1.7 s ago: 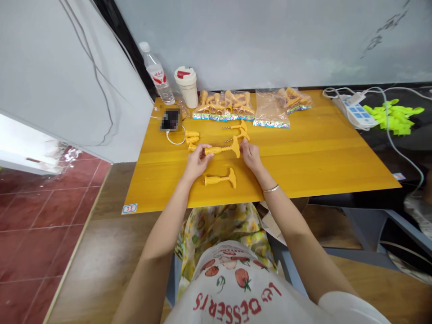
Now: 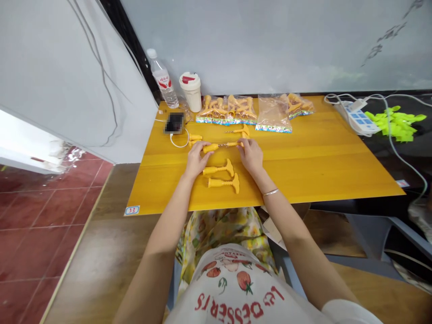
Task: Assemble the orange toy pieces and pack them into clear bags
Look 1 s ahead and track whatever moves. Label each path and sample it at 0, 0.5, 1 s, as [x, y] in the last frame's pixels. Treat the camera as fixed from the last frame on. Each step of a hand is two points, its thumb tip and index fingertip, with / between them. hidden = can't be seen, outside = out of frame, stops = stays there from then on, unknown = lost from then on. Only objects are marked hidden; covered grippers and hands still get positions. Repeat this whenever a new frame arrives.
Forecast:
orange T-handle corkscrew piece: [237, 144] [229, 149] [235, 151]
right hand: [239, 145]/[238, 142] [230, 155]/[227, 144] [240, 143]/[232, 146]

